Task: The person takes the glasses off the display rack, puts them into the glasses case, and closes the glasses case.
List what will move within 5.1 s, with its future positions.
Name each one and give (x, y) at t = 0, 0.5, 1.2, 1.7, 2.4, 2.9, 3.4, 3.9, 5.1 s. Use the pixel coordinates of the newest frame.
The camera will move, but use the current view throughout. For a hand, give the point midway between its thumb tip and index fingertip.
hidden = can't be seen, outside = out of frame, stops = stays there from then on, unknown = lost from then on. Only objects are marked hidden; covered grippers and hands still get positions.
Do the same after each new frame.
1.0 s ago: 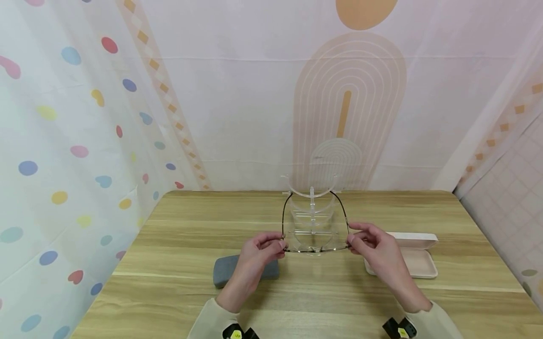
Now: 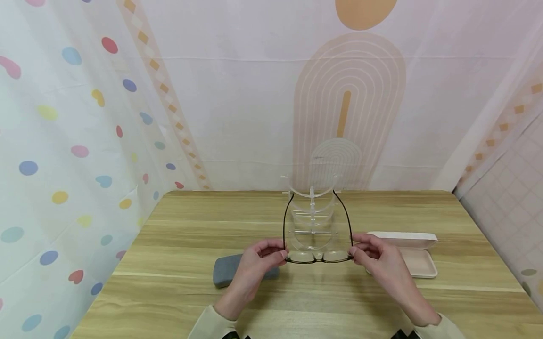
black-framed glasses: (318, 260) (318, 250) (317, 240) stops
left hand: (274, 249) (275, 243) (273, 232) (273, 228) (273, 228) (273, 228) (272, 228) (273, 228) (276, 231)
right hand: (336, 241) (337, 235) (338, 225) (337, 223) (335, 228) (332, 231) (331, 233) stops

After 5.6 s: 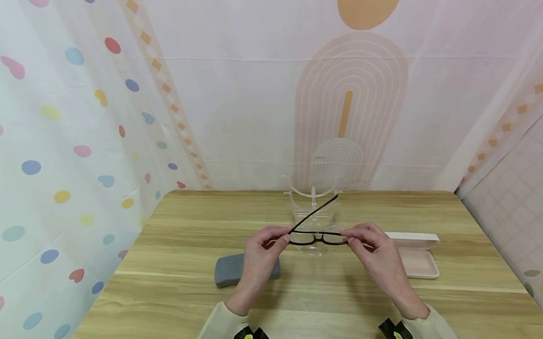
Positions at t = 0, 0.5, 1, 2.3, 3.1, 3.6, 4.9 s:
black-framed glasses: (318, 240) (318, 241) (318, 241) (326, 243) (353, 248) (366, 251) (397, 257)
left hand: (279, 232) (280, 234) (280, 236) (285, 238) (309, 243) (320, 244) (349, 251)
right hand: (331, 235) (331, 235) (330, 236) (341, 238) (368, 245) (382, 244) (411, 246)

